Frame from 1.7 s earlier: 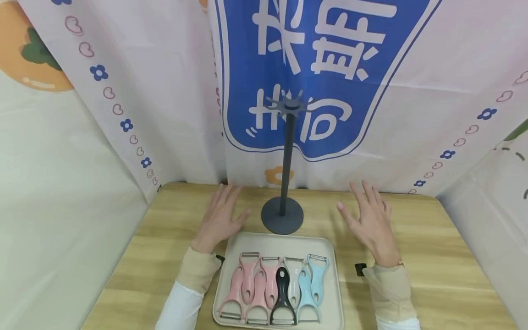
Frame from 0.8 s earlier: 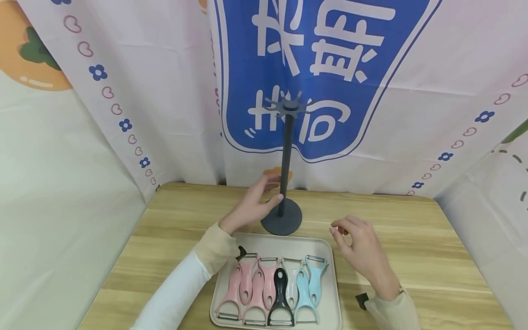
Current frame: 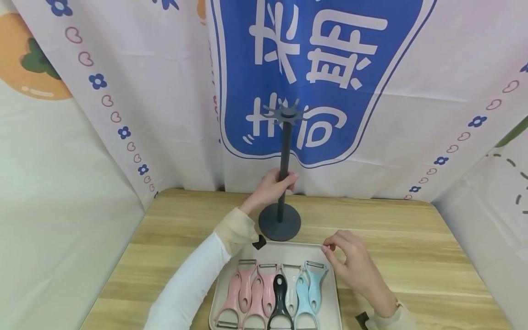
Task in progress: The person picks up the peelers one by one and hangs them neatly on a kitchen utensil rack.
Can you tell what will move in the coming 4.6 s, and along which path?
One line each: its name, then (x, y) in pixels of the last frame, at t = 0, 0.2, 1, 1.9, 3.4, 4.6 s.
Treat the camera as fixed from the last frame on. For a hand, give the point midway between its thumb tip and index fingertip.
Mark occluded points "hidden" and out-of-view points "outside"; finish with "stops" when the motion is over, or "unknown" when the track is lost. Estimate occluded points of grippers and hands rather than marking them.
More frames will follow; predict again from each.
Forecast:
light blue peeler: (315, 285) (315, 285) (315, 285) (315, 290) (323, 223) (314, 172)
right hand: (316, 248) (314, 252) (307, 275) (304, 282) (317, 225) (309, 172)

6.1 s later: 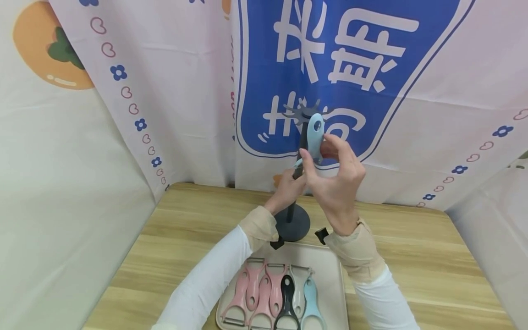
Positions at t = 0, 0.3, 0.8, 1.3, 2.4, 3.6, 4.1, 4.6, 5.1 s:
right hand: (307, 143) (305, 143) (303, 143) (301, 144) (309, 173) (306, 292) (305, 307) (306, 304) (312, 300)

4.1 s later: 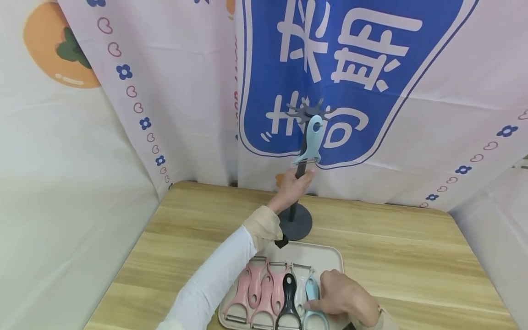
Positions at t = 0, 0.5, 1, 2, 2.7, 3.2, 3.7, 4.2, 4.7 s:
light blue peeler: (314, 301) (315, 300) (321, 297) (328, 267) (334, 240) (340, 213) (342, 192) (348, 169) (349, 153)
right hand: (307, 305) (308, 303) (314, 298) (313, 259) (324, 240) (332, 213) (335, 193) (340, 169) (341, 153)

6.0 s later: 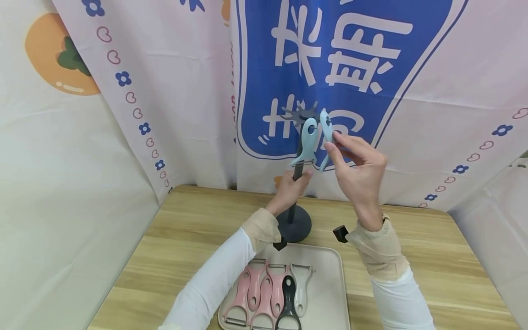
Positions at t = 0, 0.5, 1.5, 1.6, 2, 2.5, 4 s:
right hand: (323, 139) (320, 139) (314, 144) (314, 144) (315, 146) (314, 158) (292, 279)

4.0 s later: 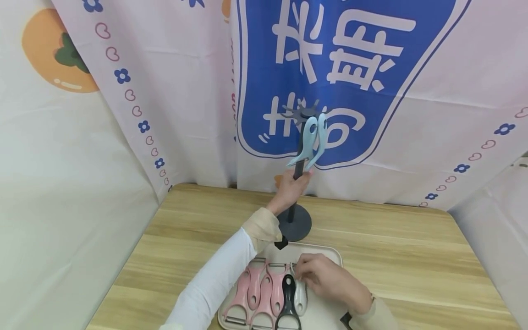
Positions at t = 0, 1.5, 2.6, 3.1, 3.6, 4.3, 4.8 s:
white peeler: (300, 289) (305, 286) (316, 242) (321, 211) (334, 175) (345, 137) (343, 128)
right hand: (292, 278) (301, 281) (308, 242) (312, 213) (327, 175) (339, 140) (338, 130)

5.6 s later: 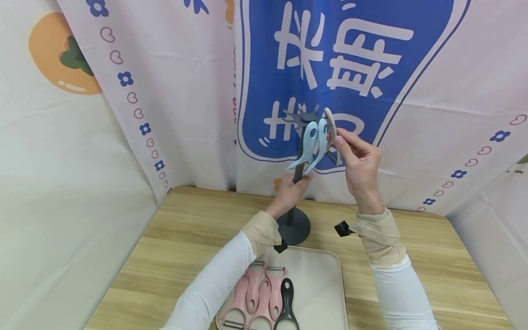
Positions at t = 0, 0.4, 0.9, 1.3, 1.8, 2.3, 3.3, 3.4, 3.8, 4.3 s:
right hand: (329, 134) (325, 136) (322, 138) (323, 139) (330, 155) (316, 199) (278, 284) (277, 290) (277, 295) (278, 295)

